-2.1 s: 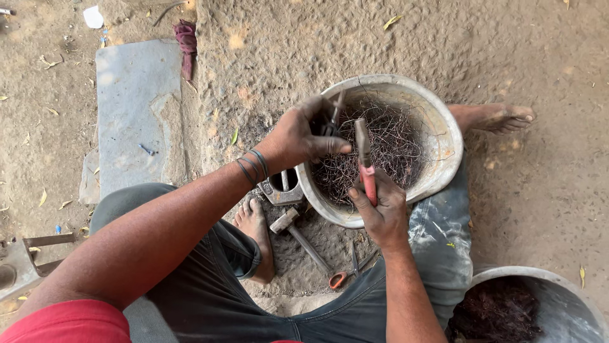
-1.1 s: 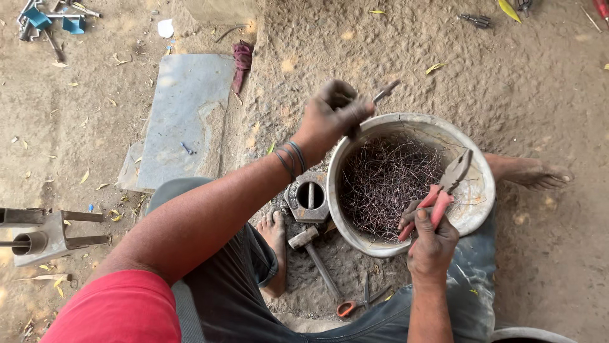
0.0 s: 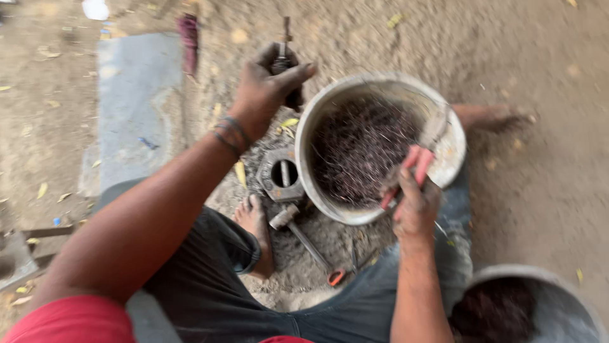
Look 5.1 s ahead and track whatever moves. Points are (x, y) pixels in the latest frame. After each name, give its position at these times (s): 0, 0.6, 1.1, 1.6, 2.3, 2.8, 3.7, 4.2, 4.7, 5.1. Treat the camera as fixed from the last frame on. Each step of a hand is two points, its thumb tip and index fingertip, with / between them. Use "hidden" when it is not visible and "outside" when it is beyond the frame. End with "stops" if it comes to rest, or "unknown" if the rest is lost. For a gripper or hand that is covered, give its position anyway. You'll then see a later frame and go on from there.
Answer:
red-handled pliers: (422, 152) (364, 185) (374, 161) (370, 183) (382, 176) (399, 159) (413, 155) (410, 164) (386, 167) (388, 165)
small motor armature with steel shaft: (283, 68) (337, 146) (333, 98) hidden hidden hidden (356, 113) (368, 114) (367, 125) (371, 116)
left hand: (310, 68)/(299, 65) (339, 166)/(375, 119) (347, 100)/(351, 97) (350, 104)/(351, 100) (346, 131)/(357, 97) (335, 139)/(361, 110) (354, 129)/(358, 123) (354, 130)/(390, 101) (349, 137)/(388, 110) (357, 124)/(386, 103)
right hand: (405, 171)/(396, 180) (381, 221)/(363, 234) (372, 183)/(363, 196) (370, 213)/(369, 217) (377, 204)/(383, 214) (389, 180)/(382, 187) (402, 176)/(398, 169) (389, 177)/(388, 174) (371, 183)/(375, 177) (373, 184)/(376, 182)

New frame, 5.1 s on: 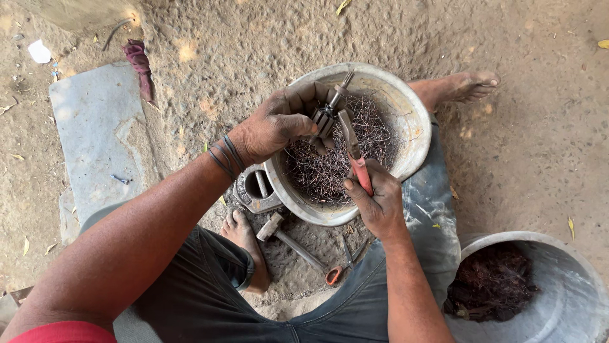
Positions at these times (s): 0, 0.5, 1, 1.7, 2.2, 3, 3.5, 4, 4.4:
red-handled pliers: (357, 159) (359, 155) (353, 160) (354, 158) (365, 152) (379, 157) (384, 146) (310, 234) (301, 249)
small motor armature with steel shaft: (325, 116) (331, 116) (320, 108) (319, 110) (297, 81) (291, 76) (256, 43) (278, 78) (295, 104)
thin strand of copper wire: hidden hidden hidden hidden hidden hidden (335, 75) (288, 86) hidden
left hand: (312, 127)/(339, 99) (332, 144)/(335, 102) (334, 142)/(318, 96) (334, 138)/(321, 96) (290, 75)/(300, 66) (313, 88)/(288, 65) (246, 34)/(247, 33) (255, 56)/(260, 67) (284, 97)/(296, 85)
right hand: (345, 182)/(350, 179) (347, 176)/(352, 164) (344, 184)/(347, 172) (342, 179)/(347, 176) (350, 172)/(361, 181) (361, 173)/(364, 174) (368, 164)/(367, 153) (323, 251)/(331, 240) (333, 196)/(336, 187)

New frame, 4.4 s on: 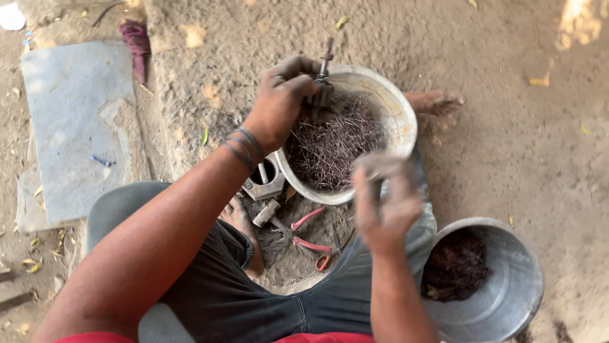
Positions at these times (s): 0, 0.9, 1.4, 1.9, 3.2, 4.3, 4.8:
small motor armature with steel shaft: (320, 91) (327, 120) (330, 90) (336, 117) (285, 47) (310, 67) (324, 72)
left hand: (312, 82)/(322, 74) (336, 142)/(333, 117) (339, 104)/(339, 98) (340, 144)/(338, 119) (299, 52)/(293, 49) (320, 70)/(313, 69) (326, 77)/(326, 78)
right hand: (349, 172)/(351, 165) (365, 140)/(366, 140) (356, 145)/(364, 131) (372, 140)/(368, 137) (397, 138)/(396, 139) (304, 142)/(310, 134) (302, 159)/(308, 133)

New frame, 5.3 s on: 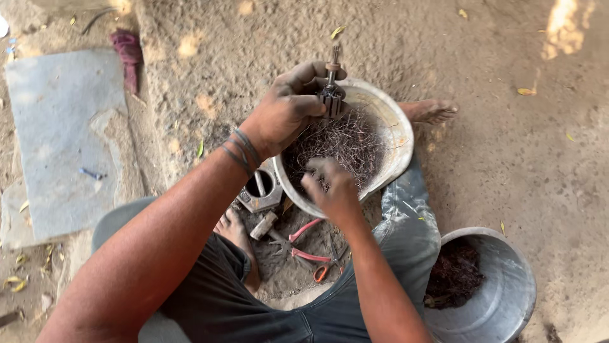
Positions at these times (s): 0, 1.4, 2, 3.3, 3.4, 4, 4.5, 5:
red-handled pliers: (293, 245) (292, 235) (338, 183) (342, 170) (343, 171) (343, 171) stops
small motor armature with steel shaft: (330, 96) hidden (329, 105) (328, 122) (327, 122) (322, 115) (321, 119) (324, 125)
right hand: (305, 180)/(310, 167) (292, 250)/(300, 244) (330, 203)/(327, 205) (330, 180)/(338, 178) (331, 179)/(339, 184) (331, 177)/(329, 170) (326, 178)/(329, 175) (326, 178)/(334, 183)

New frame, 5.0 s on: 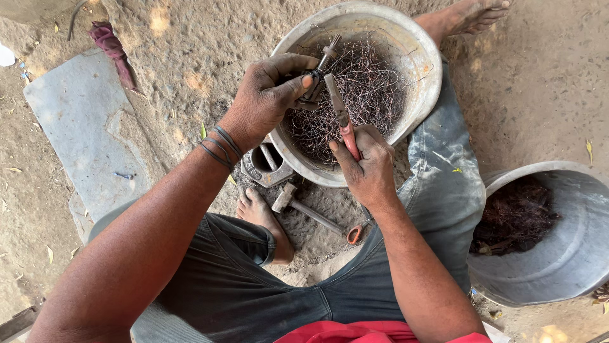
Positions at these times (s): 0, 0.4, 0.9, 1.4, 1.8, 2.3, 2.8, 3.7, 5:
red-handled pliers: (346, 128) (346, 129) (344, 135) (322, 148) (318, 156) (346, 140) (387, 114) (345, 147) (425, 112)
small motor armature with steel shaft: (312, 82) (306, 75) (296, 61) (279, 44) (268, 36) (300, 94) (308, 94) (219, 12) outside
thin strand of copper wire: hidden hidden hidden hidden hidden hidden hidden (303, 86) (331, 20)
left hand: (311, 78)/(317, 62) (307, 69)/(313, 55) (294, 47)/(293, 40) (284, 27)/(273, 28) (304, 41)/(269, 30) (311, 49)/(314, 52) (309, 56)/(321, 81) outside outside
right hand: (331, 142)/(343, 145) (332, 143)/(344, 137) (330, 147)/(343, 152) (314, 162)/(327, 173) (309, 171)/(309, 165) (336, 152)/(335, 152) (372, 125)/(367, 129) (330, 158)/(342, 159) (411, 117)/(408, 115)

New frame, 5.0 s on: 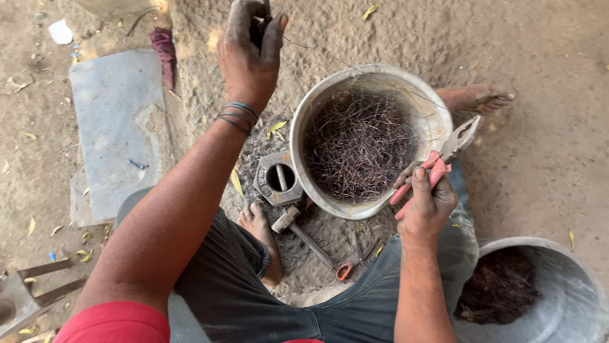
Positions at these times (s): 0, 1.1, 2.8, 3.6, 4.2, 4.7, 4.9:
red-handled pliers: (438, 163) (449, 162) (310, 266) stops
small motor armature with steel shaft: (262, 27) (214, 16) (291, 61) (393, 131) (372, 97) (368, 111) (362, 125)
thin strand of copper wire: (371, 72) (341, 60) hidden hidden hidden hidden hidden
left hand: (284, 19)/(267, 20) outside/(196, 6) (305, 45)/(292, 38) (410, 147)/(406, 141) (394, 108)/(381, 89) (360, 133)/(374, 106) (353, 140)/(373, 113)
right hand: (421, 167)/(419, 165) (429, 165)/(432, 158) (397, 176)/(388, 172) (448, 150)/(433, 144) (435, 151)/(421, 157) (371, 158)/(380, 147) (386, 158)/(389, 152)

